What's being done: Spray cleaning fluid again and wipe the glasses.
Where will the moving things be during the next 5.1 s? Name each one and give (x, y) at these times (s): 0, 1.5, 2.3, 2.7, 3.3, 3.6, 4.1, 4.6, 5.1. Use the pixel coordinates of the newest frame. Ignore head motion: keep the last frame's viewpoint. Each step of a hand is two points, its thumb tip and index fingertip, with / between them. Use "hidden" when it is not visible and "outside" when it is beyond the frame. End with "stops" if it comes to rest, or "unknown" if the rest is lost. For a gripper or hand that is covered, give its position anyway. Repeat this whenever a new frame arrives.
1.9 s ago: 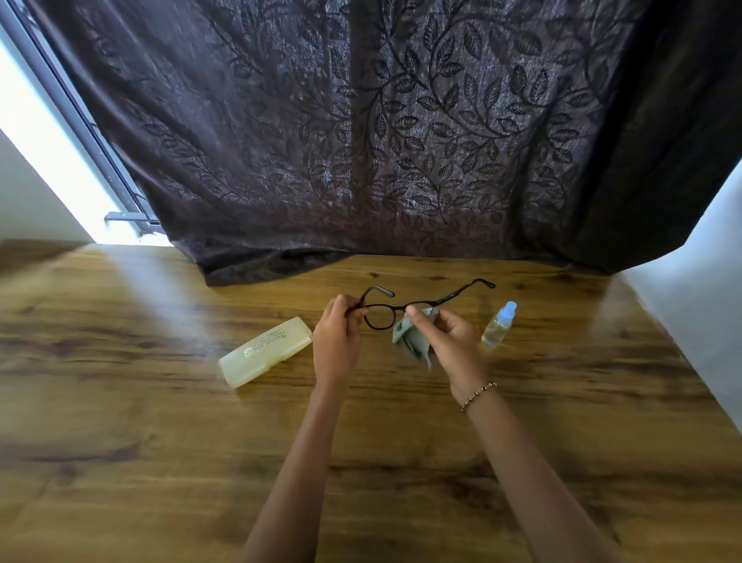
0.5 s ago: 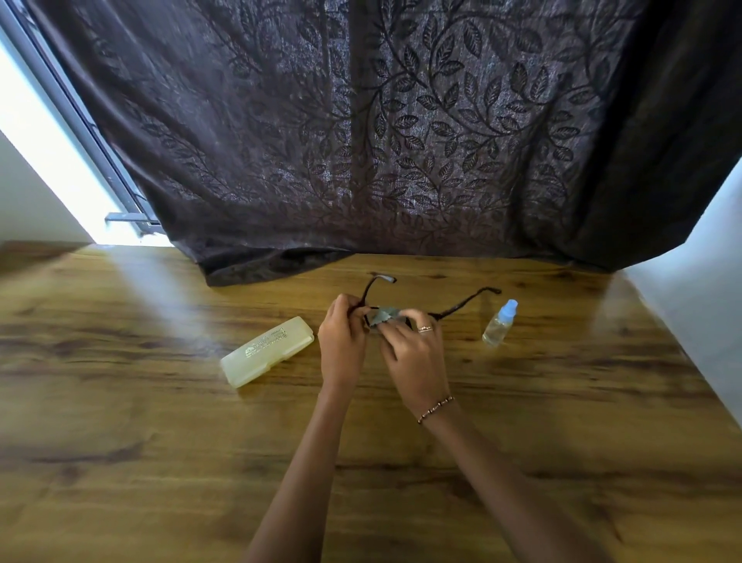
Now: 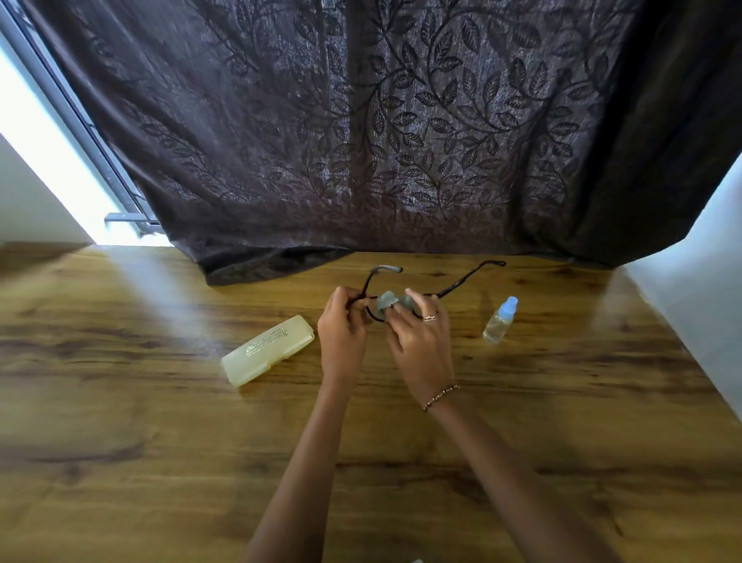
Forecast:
black-framed glasses: (397, 304) (389, 309) (400, 305) (386, 317) (389, 309) (390, 317) (383, 313) (380, 313) (373, 310)
grey-green cleaning cloth: (392, 303) (389, 316) (434, 324) (419, 322) (420, 315) (404, 307) (411, 302) (397, 319) (400, 303)
left hand: (354, 303)/(362, 304) (351, 299)/(358, 298) (352, 309)/(358, 301) (389, 314)/(383, 319) (384, 304)/(387, 305) (385, 310)/(389, 318) (382, 309)/(385, 319) (378, 306)/(384, 315) (371, 304)/(377, 313)
right hand: (390, 325)/(388, 313) (398, 330)/(386, 321) (431, 306)/(433, 305) (417, 301)/(419, 302) (413, 304)/(417, 305) (413, 327)/(401, 317) (429, 329)/(411, 313) (417, 335)/(397, 319) (421, 329)/(402, 304)

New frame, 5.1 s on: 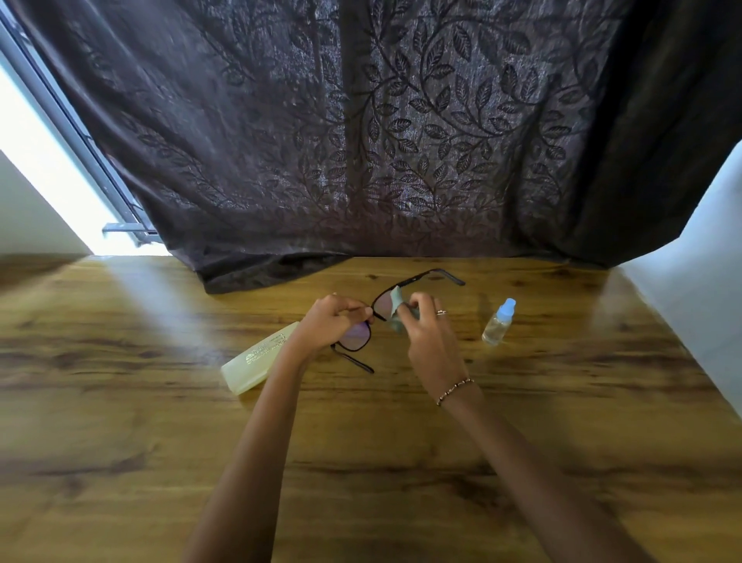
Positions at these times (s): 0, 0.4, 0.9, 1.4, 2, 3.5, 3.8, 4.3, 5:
black-framed glasses: (372, 315) (367, 310) (373, 309) (360, 317) (377, 311) (375, 295) (364, 285) (371, 287) (336, 278)
grey-green cleaning cloth: (399, 308) (397, 305) (387, 324) (386, 366) (402, 335) (400, 319) (406, 318) (393, 317) (408, 326)
left hand: (370, 309)/(376, 317) (364, 304)/(372, 313) (366, 301)/(373, 312) (353, 308)/(356, 315) (360, 296)/(366, 301) (375, 297)/(374, 292) (357, 286)/(355, 279) (366, 290)/(367, 282) (320, 277)/(322, 271)
right hand: (420, 332)/(401, 308) (420, 327)/(400, 309) (400, 342)/(388, 319) (383, 350)/(375, 328) (393, 303)/(388, 299) (394, 292)/(390, 290) (402, 289)/(397, 288) (386, 289)/(382, 289) (415, 304)/(410, 299)

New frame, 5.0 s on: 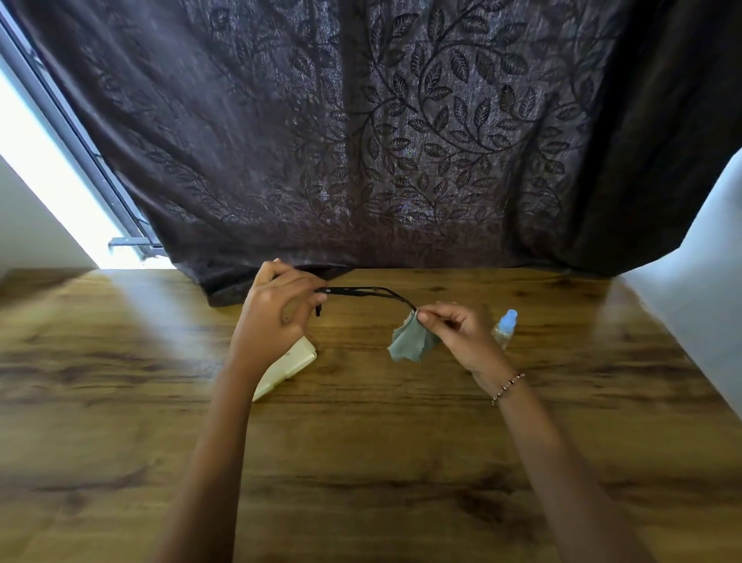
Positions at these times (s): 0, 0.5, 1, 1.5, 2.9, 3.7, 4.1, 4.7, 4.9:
black-framed glasses: (339, 291) (345, 296) (357, 321) (388, 313) (371, 316) (351, 346) (337, 346) (338, 351) (354, 337)
grey-green cleaning cloth: (410, 338) (408, 326) (407, 329) (392, 329) (391, 338) (386, 329) (423, 325) (435, 314) (435, 320)
left hand: (322, 291)/(324, 284) (307, 281)/(322, 276) (311, 308)/(323, 299) (394, 325)/(383, 309) (364, 305)/(362, 303) (358, 305)/(358, 297) (341, 298)/(341, 294) (327, 294)/(323, 311) (325, 294)/(326, 306)
right hand: (417, 315)/(411, 311) (413, 308)/(410, 304) (405, 304)/(405, 296) (397, 302)/(391, 303) (408, 302)/(396, 305) (403, 310)/(392, 309) (439, 302)/(424, 296) (440, 289)/(436, 287) (448, 287)/(450, 294)

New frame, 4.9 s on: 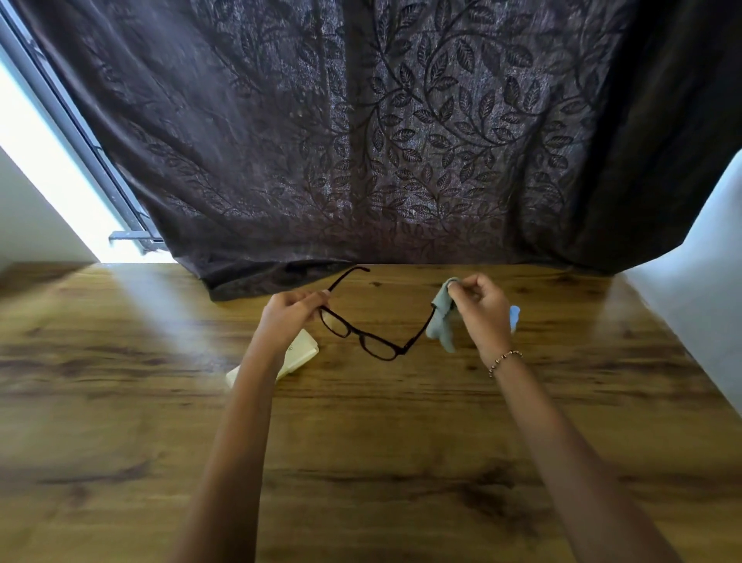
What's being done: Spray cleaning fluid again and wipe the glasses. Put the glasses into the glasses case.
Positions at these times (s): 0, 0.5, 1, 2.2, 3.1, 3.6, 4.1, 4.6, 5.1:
black-framed glasses: (357, 332) (361, 319) (387, 331) (391, 342) (380, 380) (372, 383) stops
grey-green cleaning cloth: (442, 315) (442, 342) (425, 346) stops
pale yellow plastic glasses case: (290, 355) (290, 355) (290, 355) (290, 355) (290, 355) (290, 355) (264, 364) (288, 355) (341, 337)
left hand: (328, 288)/(329, 300) (323, 293)/(317, 303) (351, 299)/(344, 302) (360, 326)/(364, 324) (350, 368)/(346, 369) (337, 356)/(334, 359) (272, 388)/(226, 343) (291, 384)/(250, 331) (336, 360)/(292, 302)
right hand: (451, 283)/(454, 289) (445, 317)/(451, 316) (426, 311)/(434, 303) (405, 332)/(409, 318) (394, 371)/(394, 365) (387, 371)/(384, 368) (313, 352)/(297, 327) (331, 350)/(313, 326) (373, 317)/(369, 312)

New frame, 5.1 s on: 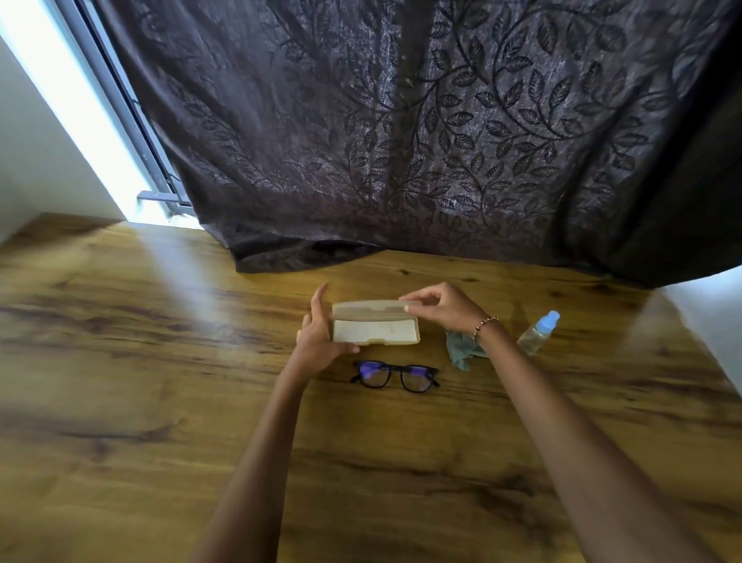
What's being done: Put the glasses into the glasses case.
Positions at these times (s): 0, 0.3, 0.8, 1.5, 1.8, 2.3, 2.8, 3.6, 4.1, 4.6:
black-framed glasses: (395, 374) (395, 374) (395, 374) (397, 375) (388, 325) (367, 332) (363, 333) (364, 327) (360, 328) (352, 329)
pale yellow plastic glasses case: (376, 325) (378, 321) (371, 318) (372, 318) (369, 317) (356, 321) (354, 322) (358, 322) (357, 321) (352, 320)
left hand: (361, 346)/(322, 283) (361, 347)/(324, 283) (358, 349)/(324, 288) (358, 349)/(324, 292) (356, 350)/(326, 293) (346, 358)/(318, 299) (346, 355)/(321, 303) (347, 353)/(319, 303) (344, 353)/(319, 303) (339, 352)/(316, 303)
right hand: (403, 307)/(399, 301) (406, 295)/(406, 300) (391, 355)/(397, 350) (399, 368)/(397, 367) (391, 318)/(389, 319) (370, 321)/(369, 324) (363, 321)/(362, 322) (390, 308)/(384, 304) (394, 334)/(393, 315) (394, 338)/(391, 315)

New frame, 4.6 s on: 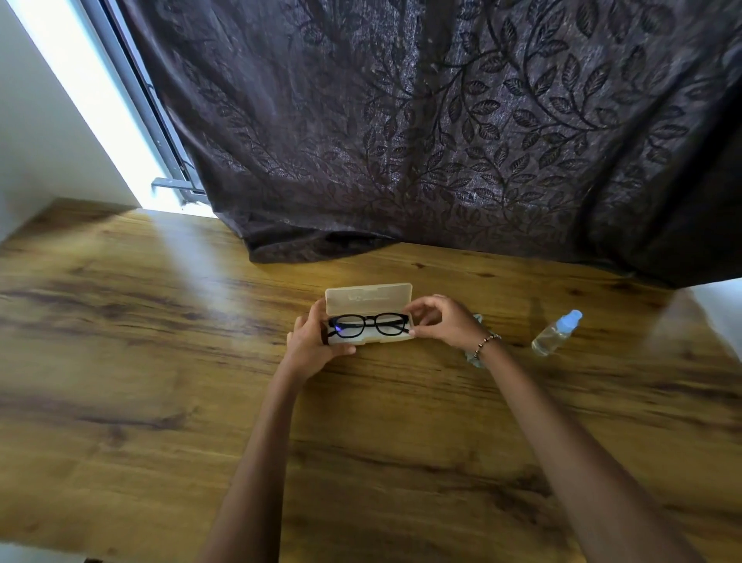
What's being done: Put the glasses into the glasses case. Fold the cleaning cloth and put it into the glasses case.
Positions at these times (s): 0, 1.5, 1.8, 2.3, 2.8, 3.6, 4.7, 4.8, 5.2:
grey-green cleaning cloth: (477, 346) (487, 339) (483, 324) (519, 326) (569, 315) (627, 322) (636, 300) (629, 294) (609, 292)
pale yellow plastic glasses case: (369, 315) (368, 307) (386, 309) stops
left hand: (353, 345)/(330, 295) (348, 339)/(317, 295) (344, 314)/(313, 281) (433, 305)/(429, 309) (443, 268)/(436, 281) (441, 254)/(431, 258) (431, 250)/(448, 249) (432, 247)/(447, 251) (444, 253)/(448, 236)
right hand: (409, 333)/(406, 309) (468, 311)/(466, 311) (465, 292)/(462, 291) (444, 277)/(451, 268) (470, 268)/(479, 267) (439, 294)/(445, 268) (489, 256)/(482, 253) (489, 252)/(479, 251) (484, 252)/(484, 242)

